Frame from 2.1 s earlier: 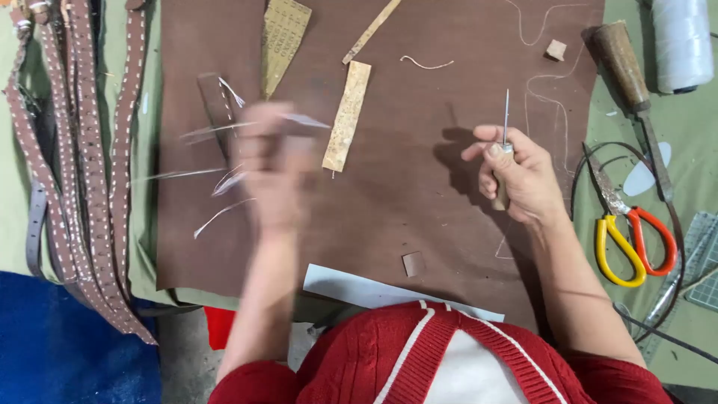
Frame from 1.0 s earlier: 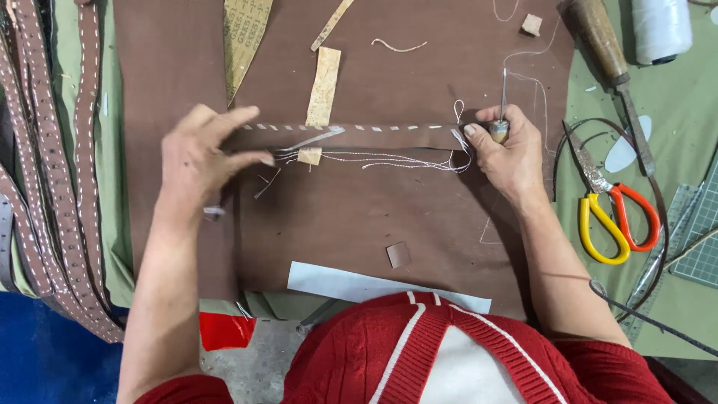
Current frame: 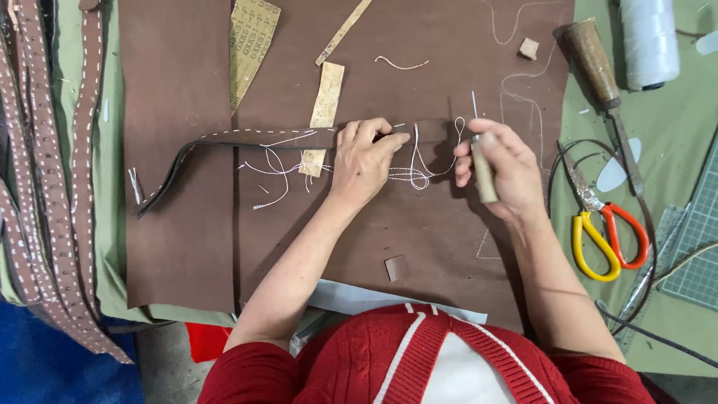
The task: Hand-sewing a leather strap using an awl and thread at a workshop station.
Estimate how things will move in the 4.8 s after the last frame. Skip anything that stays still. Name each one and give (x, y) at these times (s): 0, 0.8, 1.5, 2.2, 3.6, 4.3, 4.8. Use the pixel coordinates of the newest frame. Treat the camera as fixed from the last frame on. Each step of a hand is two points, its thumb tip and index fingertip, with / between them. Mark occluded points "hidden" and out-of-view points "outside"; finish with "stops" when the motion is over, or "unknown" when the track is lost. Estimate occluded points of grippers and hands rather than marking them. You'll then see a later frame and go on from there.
awl with pale wooden handle: (480, 155) (515, 129) (487, 123) (467, 121) (438, 110) (433, 119) (444, 137)
chisel with thick wooden handle: (606, 95) (606, 95) (606, 95) (606, 95) (500, 94) (522, 101) (551, 112)
left hand: (397, 143)/(404, 140) (394, 147)/(402, 141) (395, 148)/(402, 140) (428, 154)/(410, 102) (458, 115)/(450, 109) (460, 121)/(444, 114) (457, 140)/(454, 128)
right hand: (485, 139)/(472, 124) (493, 106)/(466, 114) (458, 103)/(444, 117) (439, 110)/(441, 125) (488, 128)/(497, 61) (487, 113)/(511, 62) (440, 158)/(462, 94)

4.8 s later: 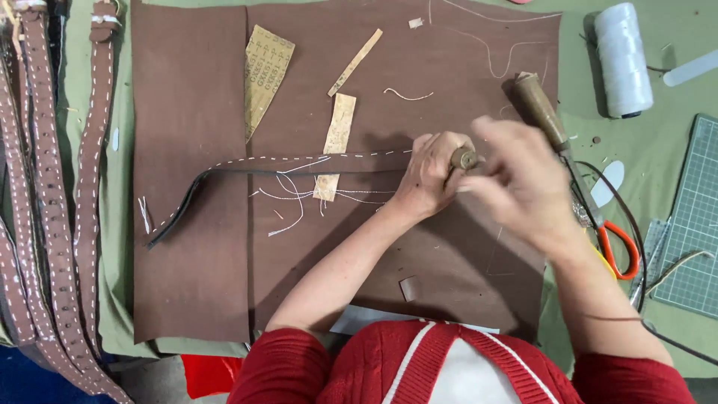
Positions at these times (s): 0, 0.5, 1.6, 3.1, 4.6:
awl with pale wooden handle: (460, 162) (485, 165) (480, 176) (493, 172) (487, 158)
left hand: (473, 165)/(469, 153) (439, 168)/(434, 149) (440, 166)/(435, 150) (439, 166)/(436, 147) (460, 174)/(451, 122)
right hand: (461, 182)/(482, 124) (511, 166)/(510, 159) (487, 186)/(502, 175) (505, 171)/(511, 167) (487, 153)/(493, 143)

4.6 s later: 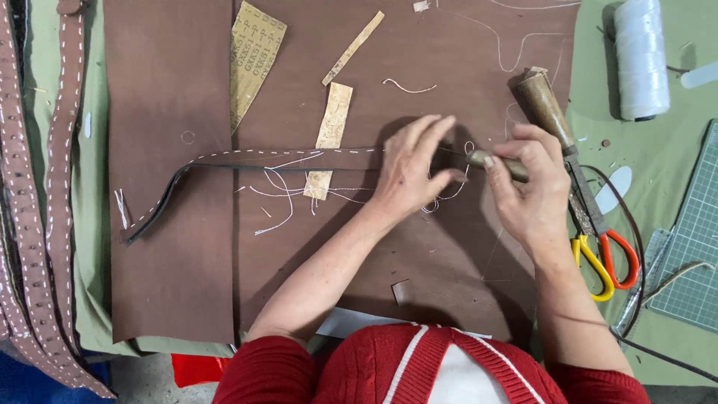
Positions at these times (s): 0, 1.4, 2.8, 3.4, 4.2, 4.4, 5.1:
awl with pale wooden handle: (489, 162) (457, 138) (468, 156) (471, 173) hidden hidden hidden
chisel with thick wooden handle: (562, 141) (686, 139) (564, 150) stops
wide tan backing strip: (329, 140) (329, 140) (329, 140) (329, 140) (329, 140) (326, 142) (345, 143)
left hand: (459, 174)/(452, 120) (481, 144)/(460, 135) (455, 157)/(454, 132) (449, 165)/(444, 137) (442, 189)/(434, 165) (433, 198)/(424, 187) (407, 173)/(413, 165)
right hand: (489, 155)/(497, 145) (675, 203)/(678, 150) (464, 169)/(480, 142) (470, 190)/(471, 186) (489, 117)/(487, 107) (365, 112)/(339, 99) (410, 134)/(407, 108)

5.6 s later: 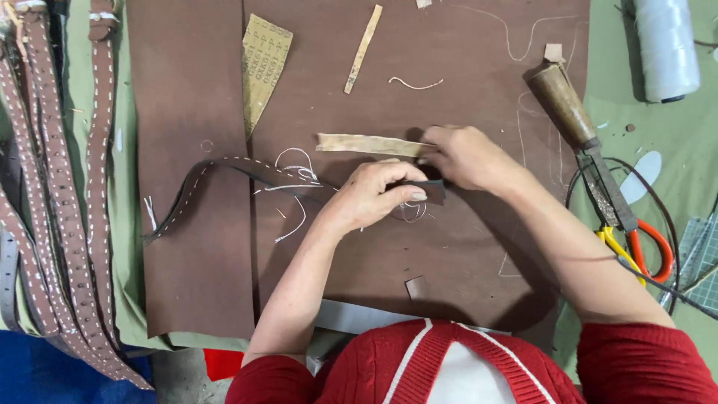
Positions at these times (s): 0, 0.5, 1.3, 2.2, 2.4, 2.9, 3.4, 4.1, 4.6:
brown leather strap with white stitching: (275, 176) (302, 184) stops
awl with pale wooden handle: hidden hidden (498, 197) (528, 202) (531, 204) (523, 173) (515, 145) (507, 140) (499, 137)
wide tan backing strip: (376, 145) (401, 153) stops
left hand: (424, 196)/(429, 184) (445, 156)/(447, 145) (446, 158)/(447, 143) (449, 179)/(451, 149) (452, 179)/(448, 147) (451, 178)/(446, 149) (451, 177)/(447, 149) (451, 179)/(448, 148) (494, 160)/(493, 139)
right hand: (427, 158)/(425, 147) (467, 189)/(470, 160) (477, 199)/(481, 176) (517, 185)/(522, 162) (507, 191)/(517, 176) (557, 142)/(549, 167) (563, 106)/(543, 135) (541, 100)/(525, 126) (488, 112)/(492, 116)

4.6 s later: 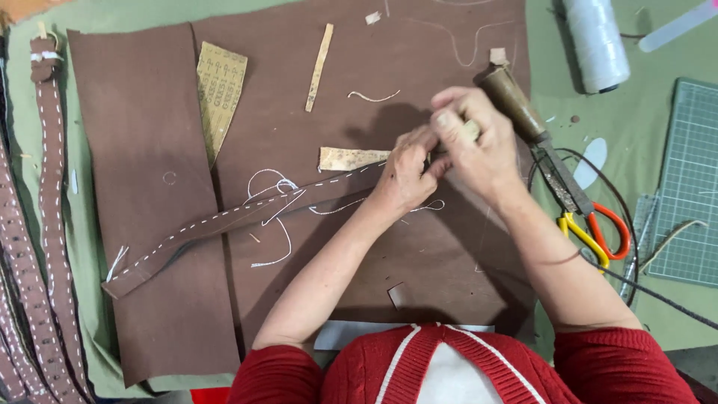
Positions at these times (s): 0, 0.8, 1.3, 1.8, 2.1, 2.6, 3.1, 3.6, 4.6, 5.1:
brown leather strap with white stitching: (269, 205) (271, 209) (271, 208) (267, 211) (270, 209) (271, 208) (271, 206) (274, 209) (275, 218) (276, 219)
awl with pale wooden handle: (458, 138) (442, 133) (448, 139) (443, 144) (447, 142) (448, 163) (456, 192) (460, 193) (461, 183) (464, 177)
chisel with thick wooden handle: (536, 132) (564, 113) (689, 116) (498, 147) (535, 114) (533, 136) stops
left hand: (457, 159)/(453, 139) (452, 150)/(446, 126) (456, 154)/(452, 133) (454, 153)/(434, 157) (457, 155)/(449, 132) (456, 175)/(452, 145) (427, 176)/(426, 143) (426, 158)/(426, 145) (425, 149)/(422, 140) (425, 151)/(420, 144)
right hand: (443, 115)/(448, 118) (543, 126)/(566, 74) (662, 141)/outside (480, 168)/(486, 109) (517, 123)/(533, 82) (443, 177)/(440, 151) (459, 208)/(451, 190) (473, 196)/(457, 189) (455, 198)/(466, 173) (467, 192)/(472, 169)

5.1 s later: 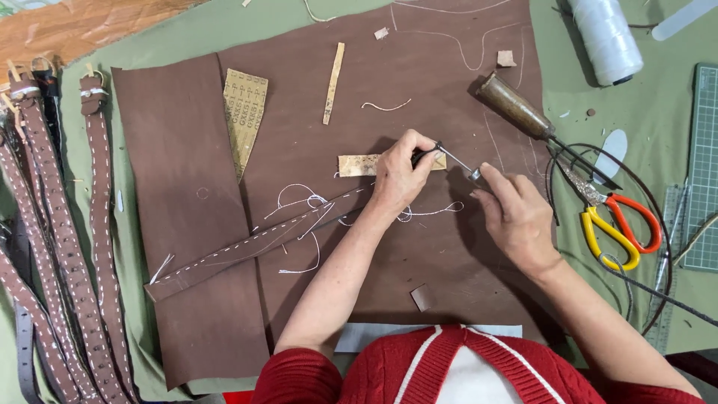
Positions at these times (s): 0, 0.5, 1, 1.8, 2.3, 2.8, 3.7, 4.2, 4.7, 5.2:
awl with pale wooden handle: (476, 175) (468, 176) (468, 176) (482, 182) (464, 185) (466, 180) (472, 183) (461, 171) (438, 133) (439, 129)
chisel with thick wooden handle: (543, 130) (543, 130) (543, 130) (543, 130) (543, 130) (543, 130) (543, 130) (543, 130) (543, 130) (540, 108)
left hand: (436, 152)/(431, 147) (432, 151)/(428, 147) (433, 154)/(430, 145) (427, 153)/(427, 138) (426, 154)/(428, 139) (429, 154)/(428, 139) (430, 162)/(432, 149) (427, 163)/(427, 145) (447, 157)/(448, 141) (434, 144)/(430, 124)
right hand: (480, 190)/(484, 167) (463, 190)/(473, 168) (462, 187)/(468, 167) (485, 190)/(485, 174) (465, 190)/(465, 176) (463, 187)/(468, 170) (474, 198)/(474, 173) (467, 186)/(464, 164) (416, 118)/(420, 116) (516, 112)/(534, 89)

